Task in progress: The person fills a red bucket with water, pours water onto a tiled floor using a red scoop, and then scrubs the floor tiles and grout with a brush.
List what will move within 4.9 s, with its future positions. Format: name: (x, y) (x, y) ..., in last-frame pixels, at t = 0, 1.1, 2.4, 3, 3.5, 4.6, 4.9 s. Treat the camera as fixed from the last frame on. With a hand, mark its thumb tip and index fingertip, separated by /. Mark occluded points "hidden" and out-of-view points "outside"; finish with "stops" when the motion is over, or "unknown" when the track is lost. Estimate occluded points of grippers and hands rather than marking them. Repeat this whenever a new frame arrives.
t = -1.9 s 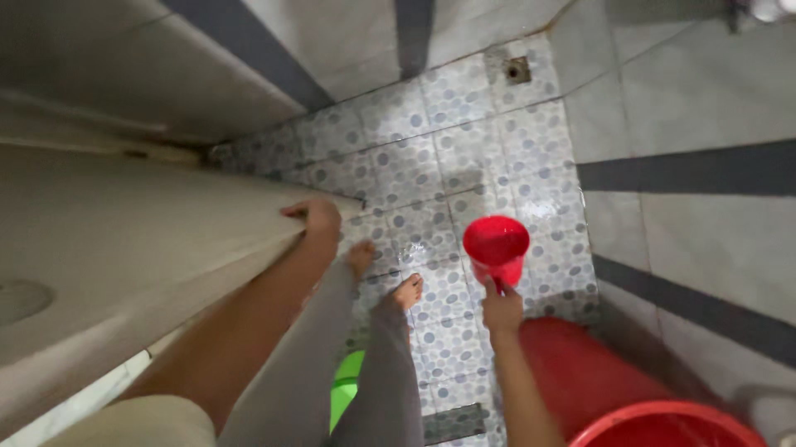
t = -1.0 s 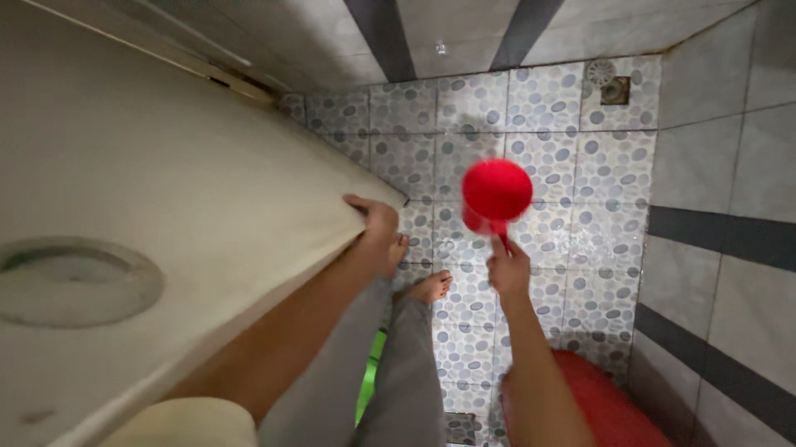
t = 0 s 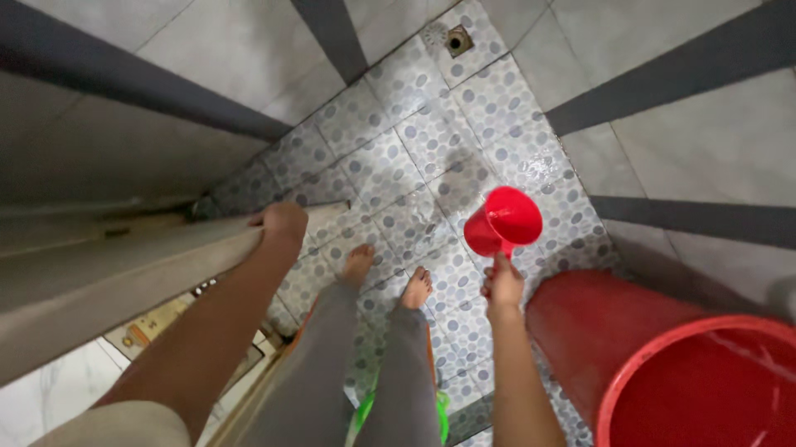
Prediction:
red plastic water scoop: (502, 225) (514, 242) (518, 332) (742, 425) (635, 392) (721, 412) outside
cream door with vent: (118, 273) (159, 118) stops
left hand: (288, 231)/(287, 224) (325, 186)/(329, 178) (343, 222)/(341, 220) (519, 298)/(515, 291) (682, 336)/(699, 310) (647, 321)/(660, 298) (498, 293)/(498, 289)
right hand: (500, 257)/(494, 262) (526, 296)/(519, 302) (502, 348)/(501, 347) (635, 399)/(660, 409) (610, 409)/(617, 403) (673, 440)/(667, 435) outside

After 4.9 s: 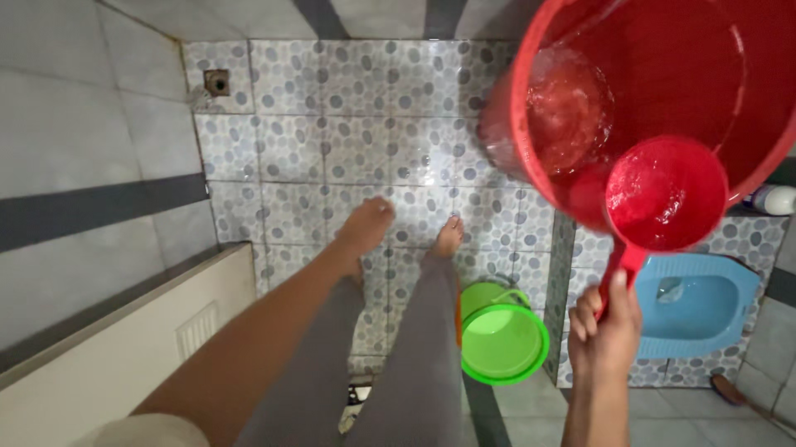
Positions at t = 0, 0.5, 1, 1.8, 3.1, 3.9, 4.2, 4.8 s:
red plastic water scoop: (663, 196) (482, 295) (436, 248) (416, 230) (364, 229) (525, 254) (491, 274) (585, 313)
left hand: (388, 213)/(390, 209) (303, 270)/(304, 268) (307, 275)/(308, 272) (284, 277)/(286, 273) (272, 271)/(274, 269) (303, 269)/(307, 263) (295, 266)/(298, 265) (318, 261)/(317, 257)
right hand: (624, 276)/(612, 284) (474, 320)/(477, 324) (444, 289)/(447, 291) (405, 257)/(406, 263) (398, 274)/(402, 287) (455, 271)/(489, 270) (444, 299)/(469, 290) (491, 311)/(531, 308)

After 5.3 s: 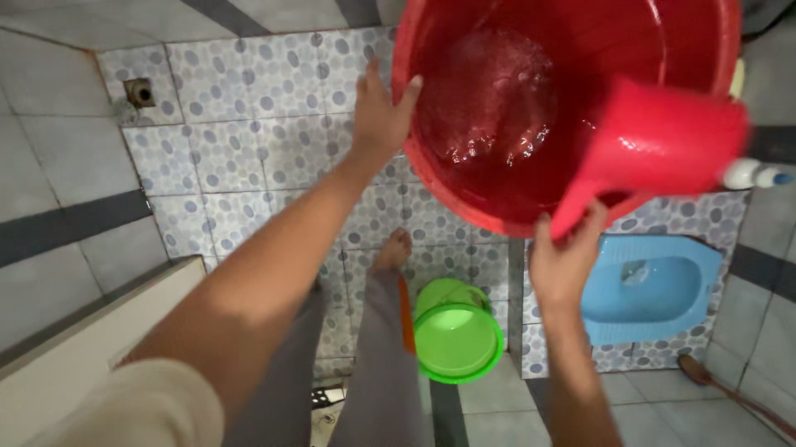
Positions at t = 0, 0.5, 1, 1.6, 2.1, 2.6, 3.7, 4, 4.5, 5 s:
red plastic water scoop: (659, 143) (529, 118) (491, 103) (594, 137) (511, 373) (330, 232) (372, 252) (345, 239) (478, 289) (393, 251)
left hand: (412, 88)/(372, 60) (415, 59)/(394, 17) (417, 60)/(394, 20) (402, 82)/(384, 32) (289, 246)/(285, 238) (246, 261)/(250, 256) (242, 306)/(248, 297) (235, 309)/(240, 300) (249, 315)/(247, 297) (257, 303)/(261, 295)
right hand: (543, 212)/(580, 196) (508, 148)/(525, 133) (471, 114)/(469, 124) (574, 237)/(555, 231) (487, 394)/(484, 396) (325, 272)/(326, 268) (366, 294)/(380, 276) (373, 271)/(376, 275) (434, 294)/(438, 295) (353, 306)/(375, 290)

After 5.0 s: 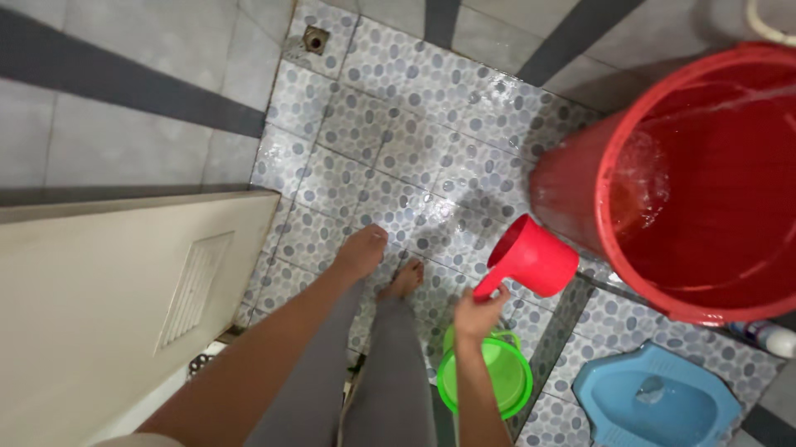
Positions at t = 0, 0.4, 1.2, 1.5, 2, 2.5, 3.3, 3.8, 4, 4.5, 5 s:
red plastic water scoop: (534, 257) (602, 363) (675, 205) (633, 223) (586, 196) (758, 178) outside (484, 395) (460, 398) (393, 390) (336, 372)
left hand: (379, 248)/(383, 243) (410, 213)/(423, 193) (661, 117)/(688, 58) (649, 107)/(715, 58) (651, 102)/(709, 58) (632, 108)/(693, 61) (661, 315)/(705, 321) (573, 393)/(595, 407) (546, 408)/(563, 421) (515, 424)/(520, 432) (502, 397)/(499, 392)
right hand: (469, 288)/(495, 283) (561, 349)/(581, 360) (634, 216)/(652, 218) (605, 233)/(608, 237) (573, 195)/(565, 195) (708, 206)/(709, 197) outside (472, 388)/(470, 383) (453, 390)/(450, 383) (397, 381)/(396, 379) (356, 361)/(355, 358)

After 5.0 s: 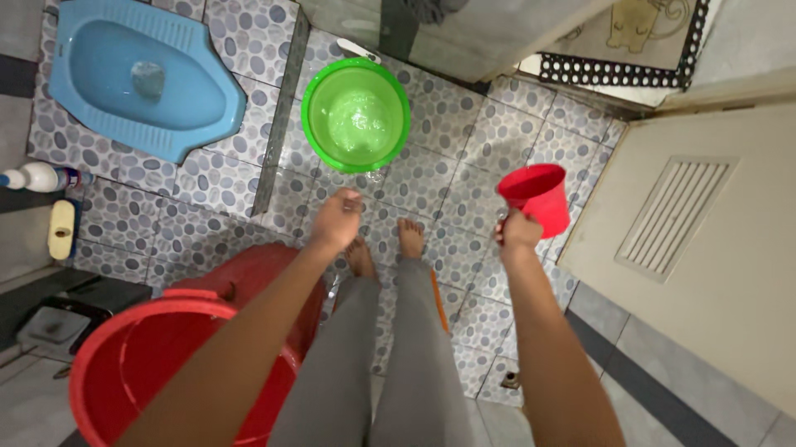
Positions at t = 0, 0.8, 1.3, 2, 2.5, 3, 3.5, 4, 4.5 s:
red plastic water scoop: (536, 201) (616, 285) (615, 200) (457, 150) (285, 222) (161, 421) (230, 350) (241, 279) (267, 364)
left hand: (357, 201)/(357, 196) (363, 208)/(363, 202) (351, 207)/(350, 203) (357, 229)/(359, 231) (314, 328)/(312, 321) outside (264, 437)/outside (275, 432)/outside (280, 435)/outside
right hand: (512, 210)/(513, 213) (583, 292)/(586, 298) (564, 242)/(589, 229) (492, 193)/(487, 176) (347, 253)/(334, 232) (251, 418)/(223, 414) (258, 350)/(245, 335) (266, 271)/(260, 264) (263, 349)/(271, 338)

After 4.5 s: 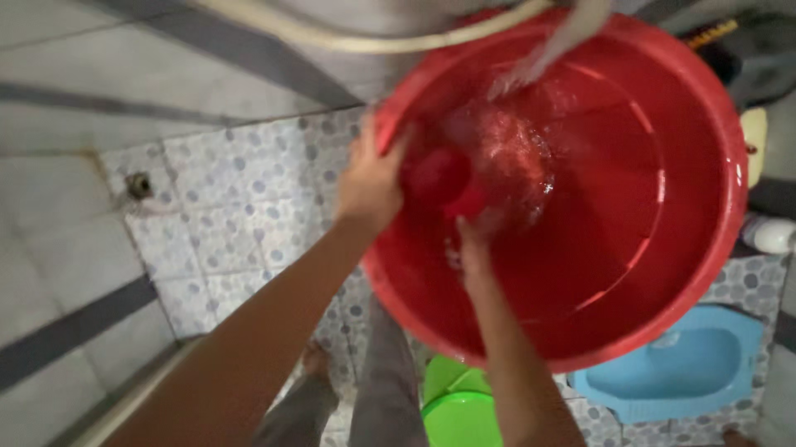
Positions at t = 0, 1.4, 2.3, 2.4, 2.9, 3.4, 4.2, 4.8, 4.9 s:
red plastic water scoop: (445, 183) (111, 409) (106, 417) (97, 411) (253, 390) (85, 430) outside (272, 386) (295, 390)
left hand: (380, 186)/(407, 124) outside outside outside outside outside outside outside outside
right hand: (460, 220)/(454, 224) outside (137, 435)/(142, 430) (130, 435)/(139, 434) (250, 398)/(246, 395) outside outside (310, 434)/(313, 427) (335, 440)/(338, 436)

